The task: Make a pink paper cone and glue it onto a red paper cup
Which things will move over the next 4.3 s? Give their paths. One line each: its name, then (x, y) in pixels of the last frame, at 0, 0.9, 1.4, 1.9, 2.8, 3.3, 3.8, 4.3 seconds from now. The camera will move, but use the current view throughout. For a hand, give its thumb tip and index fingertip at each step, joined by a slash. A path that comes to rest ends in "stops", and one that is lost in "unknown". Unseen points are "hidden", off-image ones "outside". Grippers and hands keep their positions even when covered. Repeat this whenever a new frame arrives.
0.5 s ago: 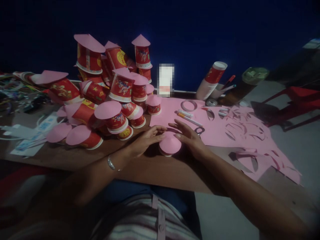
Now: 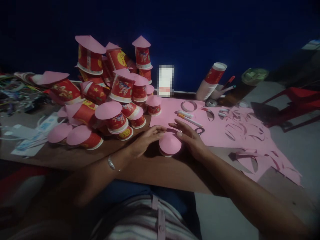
red paper cup with pink cone top: (170, 145) (169, 145) (168, 146) (169, 145) (165, 139) (154, 119) (155, 118) (147, 144)
left hand: (165, 133)/(167, 130) (161, 141)/(168, 133) (161, 140)/(169, 133) (157, 134)/(161, 124) (145, 156)/(149, 147) (146, 157)/(152, 149) (146, 157)/(151, 148) (145, 154)/(138, 136)
right hand: (176, 133)/(175, 119) (171, 145)/(179, 124) (172, 146)/(178, 124) (181, 138)/(184, 117) (162, 146)/(167, 130) (153, 125)/(157, 116) (153, 126)/(158, 117) (143, 155)/(147, 134)

